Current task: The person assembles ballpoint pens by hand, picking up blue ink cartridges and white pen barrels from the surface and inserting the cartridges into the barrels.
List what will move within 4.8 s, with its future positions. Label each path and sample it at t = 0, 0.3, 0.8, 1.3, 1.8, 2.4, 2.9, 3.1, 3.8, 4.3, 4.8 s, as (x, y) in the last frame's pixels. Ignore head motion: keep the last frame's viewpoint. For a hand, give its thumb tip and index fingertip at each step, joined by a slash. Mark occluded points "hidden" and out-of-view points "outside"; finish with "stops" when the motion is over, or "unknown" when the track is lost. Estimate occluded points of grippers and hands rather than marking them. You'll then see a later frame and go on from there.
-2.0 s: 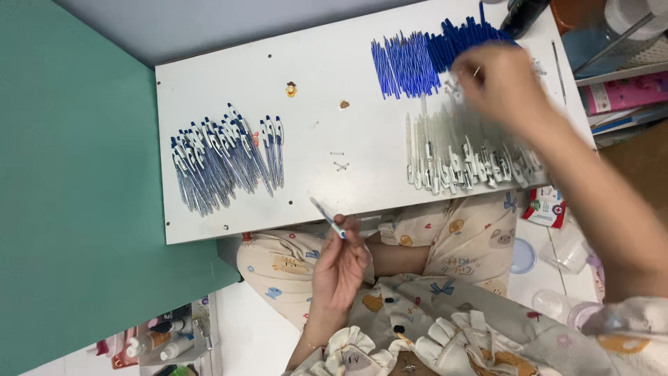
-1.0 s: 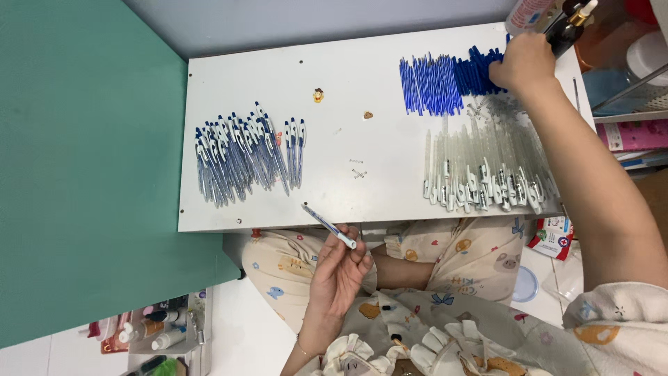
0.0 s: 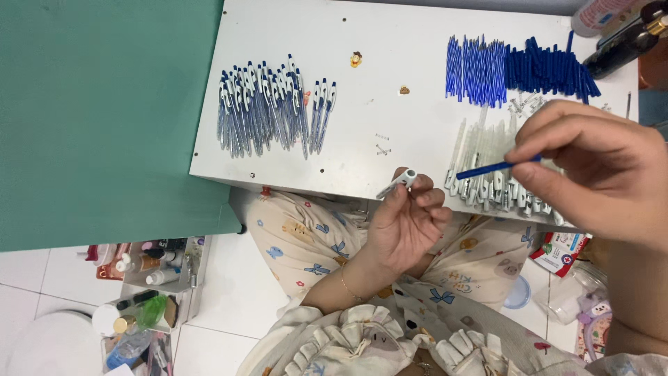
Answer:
clear pen barrel with white clip: (396, 185) (407, 187) (394, 186) (405, 185) (416, 191) (419, 198) (415, 210) (415, 212) (291, 138) hidden hidden
dark blue pen plunger: (498, 167) (496, 254) (469, 301) (507, 200) (518, 207) (516, 221) (454, 219) (454, 218) hidden hidden hidden
left hand: (404, 188)/(405, 186) (428, 198)/(426, 182) (422, 195)/(423, 179) (435, 199)/(436, 182) (452, 207)/(455, 191) (452, 219)/(453, 192) (456, 235)/(456, 210) (459, 235)/(457, 211) (282, 131)/(285, 122) (300, 98)/(307, 97) (361, 148)/(370, 148)
right hand: (514, 169)/(509, 156) (513, 247)/(505, 249) (485, 321)/(453, 291) (530, 206)/(518, 184) (535, 215)/(510, 197) (535, 229)/(535, 222) (511, 224)/(498, 221) (510, 221)/(500, 217) (462, 243)/(464, 225) (459, 245)/(457, 230) (456, 247)/(450, 232)

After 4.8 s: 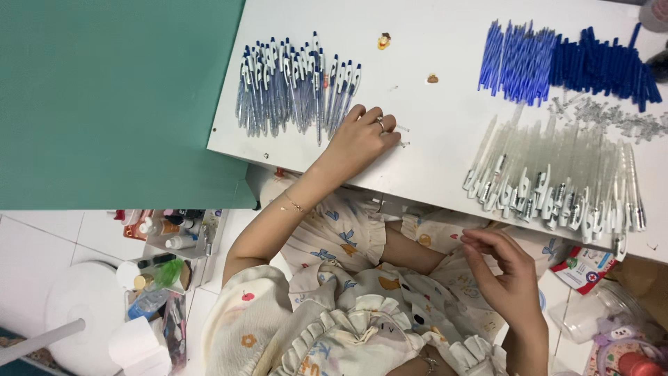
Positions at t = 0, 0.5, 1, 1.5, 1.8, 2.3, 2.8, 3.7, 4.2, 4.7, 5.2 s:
small metal spring: hidden hidden hidden hidden (481, 228) (486, 233) (494, 244) (581, 206) (561, 239) hidden hidden
blue ink cartridge: hidden hidden hidden hidden hidden hidden hidden (496, 227) (500, 234) (536, 243) (476, 225)
left hand: (380, 135)/(390, 136) (390, 127)/(382, 132) (386, 127)/(377, 130) (463, 207)/(452, 206) (444, 130)/(449, 126) (432, 102)/(432, 107) (477, 73)/(488, 64) (462, 228)/(465, 240) (460, 234)/(472, 241) (505, 237)/(514, 242) (472, 170)/(499, 176)
right hand: (468, 250)/(464, 234) (462, 247)/(455, 235) (445, 248)/(438, 236) (461, 219)/(462, 207) (486, 232)/(488, 221) (491, 241)/(485, 233) (498, 254)/(492, 246) (590, 206)/(579, 211) (608, 227)/(562, 233) (517, 241)/(518, 221) (472, 238)/(467, 235)

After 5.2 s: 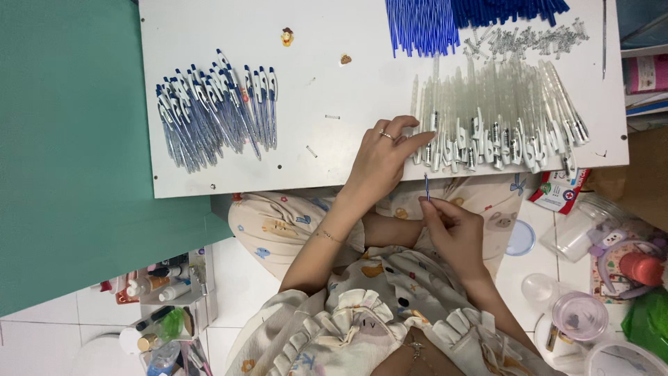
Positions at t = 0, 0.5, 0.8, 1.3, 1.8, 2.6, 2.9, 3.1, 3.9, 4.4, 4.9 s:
blue ink cartridge: (427, 190) (427, 185) (429, 179) (428, 178) (415, 195) (386, 196) hidden hidden hidden hidden hidden
clear pen barrel with white clip: (414, 115) (414, 115) (415, 118) (416, 124) (382, 155) (386, 191) (376, 199) (351, 202) (348, 201) (348, 171) (376, 173)
dark blue pen plunger: hidden hidden hidden hidden hidden hidden hidden hidden hidden outside (464, 198)
left hand: (402, 139)/(429, 137) (417, 151)/(434, 148) (418, 156)/(433, 156) (417, 161)/(429, 160) (413, 178)/(418, 180) (357, 205)/(367, 193) (367, 211)/(379, 193) (340, 210)/(350, 186) (341, 207)/(348, 196) (335, 190)/(340, 155) (344, 214)/(353, 197)
right hand: (427, 204)/(422, 202) (425, 196)/(419, 194) (425, 191)/(421, 193) (425, 189)/(421, 186) (416, 200)/(417, 189) (432, 181)/(398, 179) (409, 214)/(360, 193) (481, 24)/(456, 11) outside outside (472, 204)/(457, 171)

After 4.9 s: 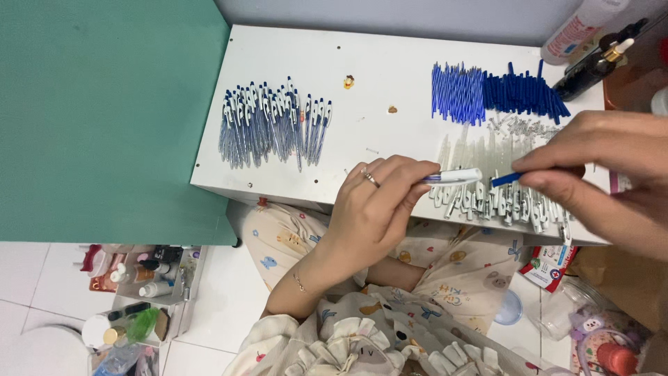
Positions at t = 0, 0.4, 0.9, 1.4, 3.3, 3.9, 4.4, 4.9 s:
clear pen barrel with white clip: (426, 179) (435, 197) (439, 203) (448, 216) (440, 196) (294, 121) hidden hidden
dark blue pen plunger: (517, 178) (520, 196) (542, 197) (526, 216) (467, 162) hidden hidden hidden
left hand: (421, 182)/(435, 168) (429, 194)/(445, 181) (427, 200)/(449, 187) (434, 211)/(457, 203) (427, 211)/(434, 190) (304, 128)/(300, 130) (338, 186)/(350, 179) (351, 185)/(351, 185)
right hand: (522, 181)/(514, 159) (516, 200)/(509, 183) (554, 222)/(534, 172) (573, 206)/(541, 211) (515, 190)/(477, 117) (452, 255)/(448, 246) (463, 205)/(455, 194) (465, 104)/(479, 106)

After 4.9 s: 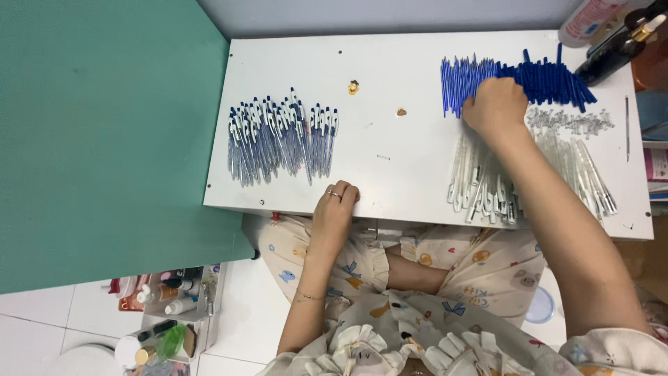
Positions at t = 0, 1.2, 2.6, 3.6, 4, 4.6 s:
blue ink cartridge: hidden (396, 197) (461, 234) (448, 213) (458, 219) hidden
clear pen barrel with white clip: (456, 169) (456, 169) (458, 171) (450, 163) (441, 183) (418, 229)
left hand: (356, 198)/(356, 198) (363, 172)/(366, 165) (437, 201)/(457, 195) (439, 199)/(455, 178) (441, 208)/(452, 205) (414, 228)/(427, 227)
right hand: (471, 101)/(487, 102) (412, 214)/(408, 213) (463, 251)/(463, 249) (449, 229)/(451, 227) (466, 231)/(466, 227) (580, 90)/(576, 89)

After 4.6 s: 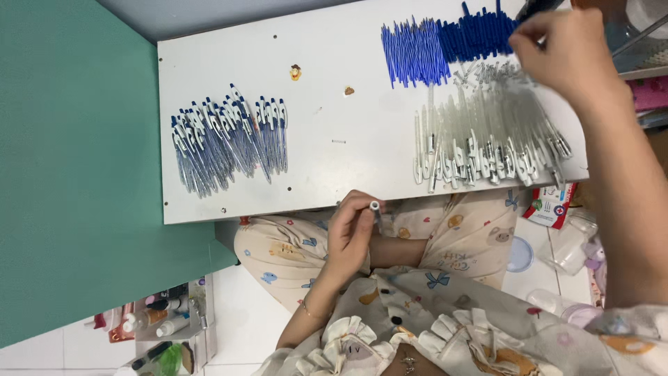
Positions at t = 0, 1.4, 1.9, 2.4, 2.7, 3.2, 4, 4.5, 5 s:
clear pen barrel with white clip: (375, 209) (405, 187) (447, 208) (449, 213) (447, 213) (441, 242) (271, 150) hidden hidden
dark blue pen plunger: hidden (513, 157) (454, 181) (447, 175) (449, 178) (439, 212) hidden hidden hidden
left hand: (369, 210)/(383, 206) (393, 194)/(406, 178) (439, 215)/(429, 196) (443, 221)/(434, 196) (443, 222)/(433, 198) (440, 229)/(430, 211) (279, 158)/(283, 159) (288, 126)/(278, 109) (334, 150)/(336, 147)
right hand: (517, 35)/(514, 35) (520, 152)/(540, 118) (443, 171)/(483, 150) (430, 174)/(463, 154) (434, 168)/(474, 158) (409, 181)/(445, 198) (475, 205)/(473, 198) (472, 234)/(472, 228) (425, 73)/(432, 80)

